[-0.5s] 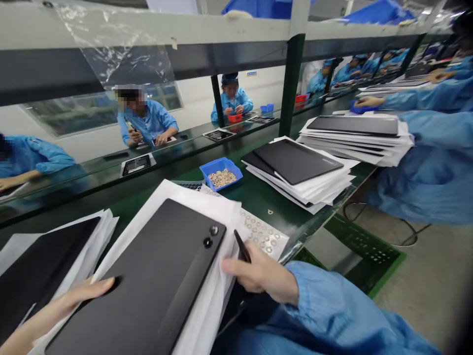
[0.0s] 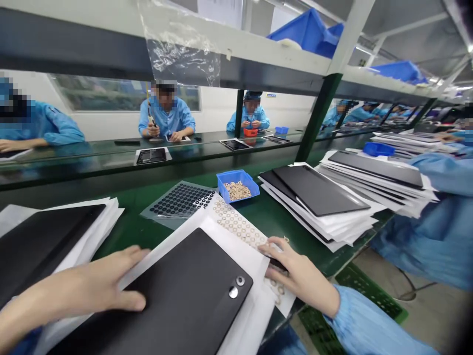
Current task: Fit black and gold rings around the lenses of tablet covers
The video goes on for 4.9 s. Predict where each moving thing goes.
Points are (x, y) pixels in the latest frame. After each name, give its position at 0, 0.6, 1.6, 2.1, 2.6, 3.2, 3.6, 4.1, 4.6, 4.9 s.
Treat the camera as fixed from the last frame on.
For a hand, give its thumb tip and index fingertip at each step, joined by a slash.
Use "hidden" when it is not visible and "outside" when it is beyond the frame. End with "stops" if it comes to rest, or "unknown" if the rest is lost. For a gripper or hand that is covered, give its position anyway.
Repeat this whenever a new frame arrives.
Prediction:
black tablet cover on white liner: (174, 301) (195, 290) (144, 306) stops
stack of tablet covers and white liners: (251, 320) (256, 294) (249, 311) stops
black tweezers: (275, 262) (253, 203) (246, 209) (273, 259) (274, 259) (277, 264) (283, 265) (284, 269) (276, 188) (237, 172)
small gold ring: hidden hidden (233, 232) (243, 286) (242, 284) (242, 283) (244, 279) (242, 282) (242, 212) hidden
left hand: (149, 280)/(152, 242) (216, 291)/(230, 253) (212, 255)/(214, 230) (216, 319)/(245, 306) (217, 317)/(243, 306) (223, 317)/(242, 294) (233, 313)/(246, 288) (237, 312)/(245, 289) (232, 317)/(241, 294) (205, 271)/(210, 266)
right hand: (270, 262)/(260, 248) (244, 194)/(245, 213) (238, 208)/(242, 218) (263, 254)/(265, 267) (264, 257)/(264, 269) (262, 265)/(264, 270) (270, 267)/(267, 269) (267, 270)/(265, 271) (258, 192)/(259, 195) (233, 173)/(235, 173)

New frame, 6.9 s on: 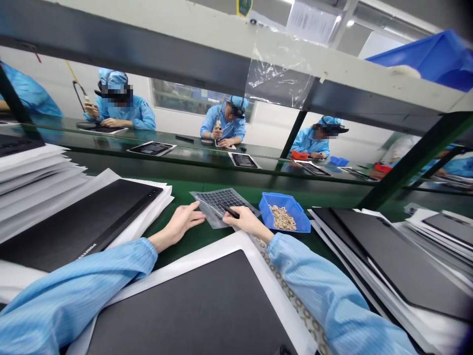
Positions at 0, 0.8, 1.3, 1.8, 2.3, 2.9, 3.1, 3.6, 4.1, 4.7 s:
black tweezers: (231, 212) (222, 221) (225, 218) (259, 234) (299, 325) (294, 336) (356, 330) outside outside (336, 347)
small black ring: hidden hidden hidden (249, 255) (285, 354) hidden hidden hidden hidden hidden
left hand: (203, 203)/(203, 212) (220, 226)/(218, 229) (222, 229)/(217, 232) (214, 235)/(189, 247) (260, 353)/outside (252, 353)/outside outside outside outside outside
right hand: (225, 219)/(227, 222) (219, 224)/(220, 227) (221, 223)/(222, 229) (252, 254)/(252, 259) (293, 353)/outside (289, 354)/outside (332, 310)/(316, 347) (302, 339)/(303, 354) (299, 338)/outside (294, 341)/outside

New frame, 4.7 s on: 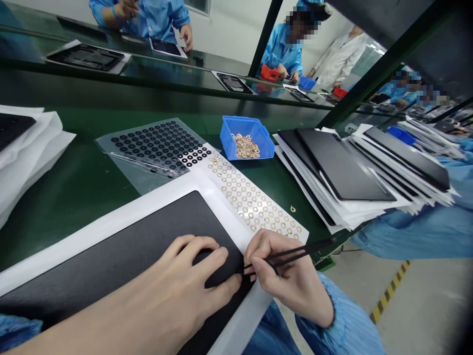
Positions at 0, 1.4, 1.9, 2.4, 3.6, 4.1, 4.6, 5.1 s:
black tweezers: (288, 256) (144, 151) (123, 173) (163, 142) (139, 182) (168, 148) (200, 115) (176, 153)
clear sheet of black rings: (155, 149) (164, 143) (161, 144) (154, 143) (156, 149) (115, 117) (148, 140) (151, 137)
right hand: (250, 261)/(258, 273) (133, 174)/(141, 175) (127, 185)/(140, 182) (153, 148)/(158, 152) (137, 197)/(127, 191) (164, 161)/(162, 158) (169, 123)/(179, 131) (174, 161)/(178, 163)

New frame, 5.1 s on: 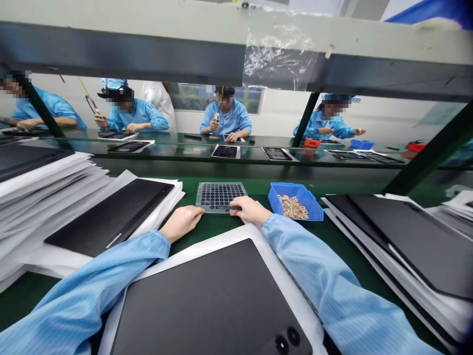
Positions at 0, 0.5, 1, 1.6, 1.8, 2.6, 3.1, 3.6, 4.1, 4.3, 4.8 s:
black tweezers: (235, 207) (223, 211) stops
left hand: (201, 214)/(206, 214) (205, 208)/(204, 213) (214, 206)/(212, 216) (215, 204)/(212, 217) (217, 205)/(211, 218) (219, 208)/(213, 220) (218, 213)/(213, 220) (216, 217)/(215, 222) (217, 219)/(214, 225) (218, 217)/(213, 225) (216, 213)/(210, 224)
right hand: (233, 213)/(236, 215) (221, 218)/(221, 219) (216, 219)/(219, 218) (214, 214)/(217, 218) (215, 213)/(218, 220) (214, 214)/(216, 219) (215, 215)/(216, 216) (212, 216)/(215, 217) stops

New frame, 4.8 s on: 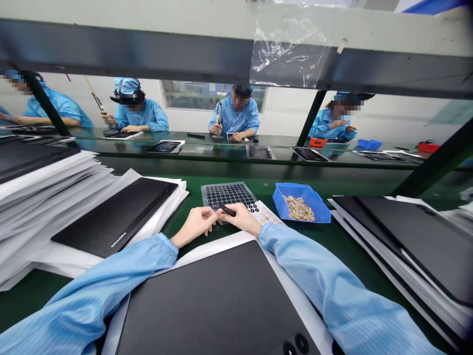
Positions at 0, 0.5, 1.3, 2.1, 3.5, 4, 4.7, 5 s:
black tweezers: (228, 210) (228, 210) (226, 211) (240, 202) (222, 203) (231, 199) (237, 198) (238, 198)
left hand: (221, 213)/(214, 224) (221, 213)/(217, 223) (216, 219)/(218, 224) (209, 226)/(204, 234) (209, 214)/(214, 205) stops
right hand: (219, 217)/(219, 220) (219, 216)/(219, 218) (218, 216)/(220, 222) (238, 204)/(238, 205) (222, 206)/(225, 206) (229, 201)/(231, 200) (235, 199)/(236, 195) (237, 197)/(239, 193)

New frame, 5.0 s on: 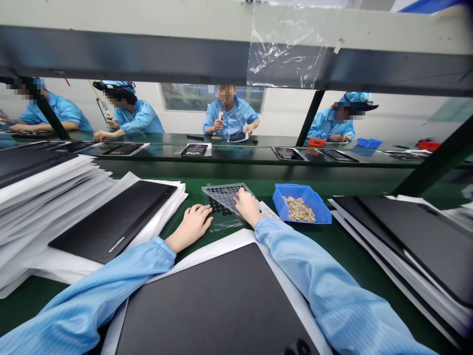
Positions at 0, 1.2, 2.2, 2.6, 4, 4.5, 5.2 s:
black tablet cover on white liner: (212, 312) (212, 312) (212, 312) (212, 312) (200, 317) (170, 263) (143, 216)
black tweezers: (238, 199) (228, 201) (248, 207) (315, 217) (327, 281) (318, 285) (374, 281)
clear sheet of black rings: (227, 200) (227, 197) (231, 201) (233, 205) (240, 204) stops
small black ring: (303, 348) (303, 348) (303, 348) (303, 348) (314, 346) hidden hidden
left hand: (211, 218)/(213, 210) (217, 203)/(222, 205) (217, 201)/(221, 196) (214, 196)/(214, 194) (237, 226)/(224, 232) unknown
right hand: (237, 198)/(239, 194) (223, 204)/(230, 202) (244, 216)/(251, 217) (301, 205)/(300, 235) (306, 283)/(312, 297) (302, 292)/(300, 299) (344, 258)/(340, 290)

